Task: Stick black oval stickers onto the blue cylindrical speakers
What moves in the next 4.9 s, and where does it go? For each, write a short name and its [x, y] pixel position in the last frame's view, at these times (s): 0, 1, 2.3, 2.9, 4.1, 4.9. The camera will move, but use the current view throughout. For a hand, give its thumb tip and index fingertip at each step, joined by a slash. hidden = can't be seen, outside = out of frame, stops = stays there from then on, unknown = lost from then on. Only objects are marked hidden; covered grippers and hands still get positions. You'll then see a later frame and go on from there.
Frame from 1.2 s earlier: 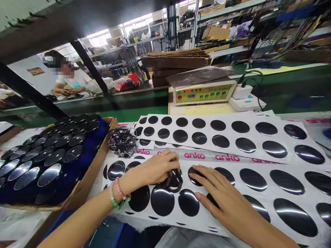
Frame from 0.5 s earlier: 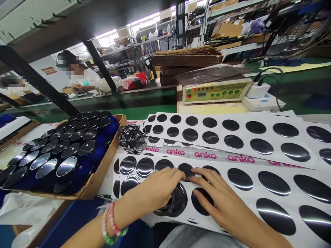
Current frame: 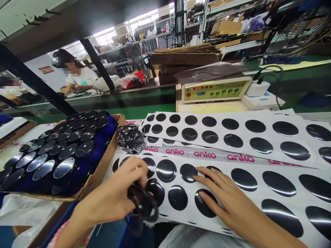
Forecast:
bunch of black ring offcuts: [143, 204] [166, 174] [153, 202] [143, 174] [143, 172] [131, 197]
left hand: [140, 192]/[143, 192] [162, 164]/[178, 167] [134, 196]/[152, 196] [140, 163]/[159, 163] [136, 164]/[148, 166] [119, 188]/[139, 181]
right hand: [201, 193]/[192, 178] [189, 187]/[180, 180] [176, 198]/[167, 181] [172, 192]/[163, 178] [172, 192]/[163, 179] [170, 194]/[162, 178]

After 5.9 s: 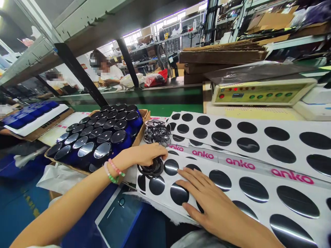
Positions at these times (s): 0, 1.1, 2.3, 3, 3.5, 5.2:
white sheet of black oval stickers: [223, 196] [223, 196] [282, 225] [283, 138] stops
bunch of black ring offcuts: [153, 167] [180, 200] [156, 134] stops
left hand: [149, 157]/[163, 162] [164, 198]/[179, 189] [190, 182]/[195, 164] [227, 107]/[227, 104] [312, 244]/[309, 218] [264, 201]/[272, 186]
right hand: [185, 203]/[175, 185] [187, 229]/[179, 174] outside outside outside unknown

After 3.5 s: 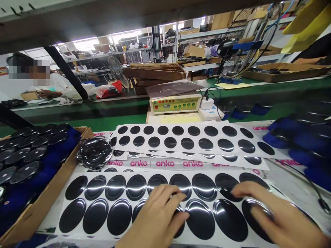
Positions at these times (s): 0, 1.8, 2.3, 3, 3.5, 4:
bunch of black ring offcuts: hidden hidden [260, 239] [296, 235] [298, 238] [302, 245]
left hand: [184, 216]/[186, 196] [171, 192]/[176, 177] [215, 212]/[213, 191] [214, 212]/[215, 193] [271, 244]/[262, 208] outside/[272, 210]

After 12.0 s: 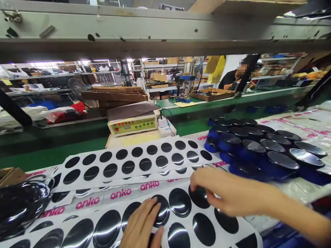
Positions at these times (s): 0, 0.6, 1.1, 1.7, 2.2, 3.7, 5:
bunch of black ring offcuts: [215, 196] [201, 204] [229, 213] [174, 212] hidden [199, 193] [130, 228]
right hand: [211, 187]/[195, 186] [201, 200]/[192, 203] [222, 208]/[217, 209] [172, 201]/[168, 212] unknown

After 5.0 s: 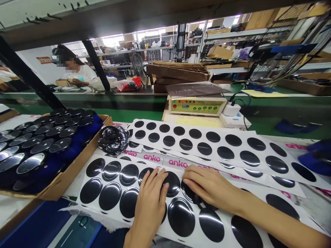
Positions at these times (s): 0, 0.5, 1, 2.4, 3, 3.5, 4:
bunch of black ring offcuts: [199, 198] [212, 204] hidden [138, 176] [111, 181] [115, 183] [113, 181]
small bunch of black ring offcuts: hidden hidden hidden [168, 191] [153, 224] [149, 222] [179, 181]
left hand: [164, 184]/[169, 175] [165, 185]/[170, 176] [208, 218]/[190, 177] [137, 174]/[133, 165] [113, 179]/[109, 168] [114, 178]/[108, 174] [114, 177]/[109, 171]
right hand: [189, 182]/[186, 183] [206, 180]/[212, 190] unknown

